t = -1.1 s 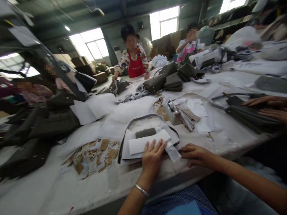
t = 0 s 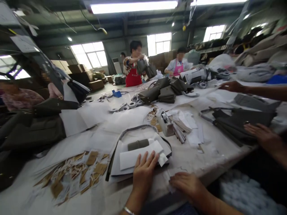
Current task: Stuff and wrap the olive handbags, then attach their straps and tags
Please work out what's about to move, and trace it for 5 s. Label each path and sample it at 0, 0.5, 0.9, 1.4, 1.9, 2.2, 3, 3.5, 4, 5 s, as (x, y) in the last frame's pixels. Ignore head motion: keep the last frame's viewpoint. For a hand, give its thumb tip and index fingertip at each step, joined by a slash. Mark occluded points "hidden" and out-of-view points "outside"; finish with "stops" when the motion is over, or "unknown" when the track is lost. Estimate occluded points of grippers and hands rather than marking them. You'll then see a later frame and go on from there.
white tissue paper strip: (169, 176) (170, 182) (166, 173) (168, 176) (171, 181) (173, 184) (168, 189) (155, 151) stops
right hand: (179, 182)/(171, 183) (176, 180)/(170, 175) (165, 160)/(161, 161) (164, 166)/(160, 166) (173, 172)/(167, 172) (183, 189)/(173, 178) (178, 188)/(168, 190) (156, 146)/(155, 148) (153, 147)/(154, 147) (166, 112)/(165, 115)

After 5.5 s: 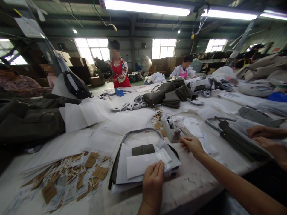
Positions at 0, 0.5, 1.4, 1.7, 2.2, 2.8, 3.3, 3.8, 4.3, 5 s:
olive handbag with white foam wrap: (145, 161) (145, 161) (145, 162) (144, 161) (146, 161) (146, 160) (147, 160) (145, 160) (144, 155) (141, 150)
left hand: (158, 172)/(163, 162) (158, 172)/(163, 162) (160, 170)/(162, 162) (162, 170)/(164, 163) (162, 171)/(164, 165) (162, 170)/(165, 165) (163, 171)/(165, 165) (144, 179)/(146, 165) (130, 178)/(138, 167) (135, 180)/(132, 167)
right hand: (178, 137)/(179, 141) (184, 152)/(182, 155) (164, 161)/(163, 159) (164, 161)/(163, 157) (158, 157)/(157, 148) (159, 161)/(150, 144) (154, 149)/(150, 144) (174, 164)/(160, 161) (162, 173)/(162, 171) (145, 174)/(143, 163)

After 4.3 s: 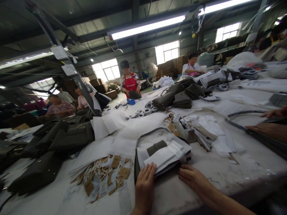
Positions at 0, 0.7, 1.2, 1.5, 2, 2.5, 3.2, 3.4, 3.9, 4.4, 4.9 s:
olive handbag with white foam wrap: (161, 155) (156, 151) (158, 152) (158, 152) (158, 152) (156, 152) (149, 145) (150, 143) (183, 164) (185, 173) (184, 165)
white tissue paper strip: hidden hidden hidden hidden hidden hidden hidden hidden hidden (159, 149) (159, 143)
left hand: (150, 177)/(156, 167) (154, 179)/(150, 166) (152, 178)/(152, 166) (152, 177)/(152, 165) (152, 177)/(152, 165) (151, 177)/(149, 165) (143, 173)/(136, 163) (143, 170)/(137, 160) (165, 196)/(170, 187) (173, 203)/(181, 194) (174, 190)/(180, 182)
right hand: (180, 173)/(181, 171) (162, 172)/(160, 162) (222, 152)/(217, 146) (222, 148)/(221, 150) (228, 184)/(230, 192) (222, 137)/(221, 136) unknown

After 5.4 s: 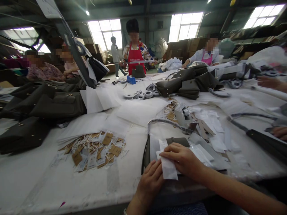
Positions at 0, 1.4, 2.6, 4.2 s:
white tissue paper strip: (168, 162) (172, 195) (169, 168) (166, 180)
left hand: (165, 176)/(171, 168) (162, 174)/(169, 166) (163, 174)/(170, 166) (159, 173)/(168, 165)
right hand: (167, 157)/(159, 155) (182, 206)/(176, 198) (169, 154)/(156, 145) (173, 193)/(170, 192)

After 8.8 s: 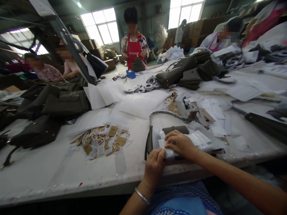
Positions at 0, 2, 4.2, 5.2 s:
olive handbag with white foam wrap: (180, 139) (181, 141) (174, 139) (181, 141)

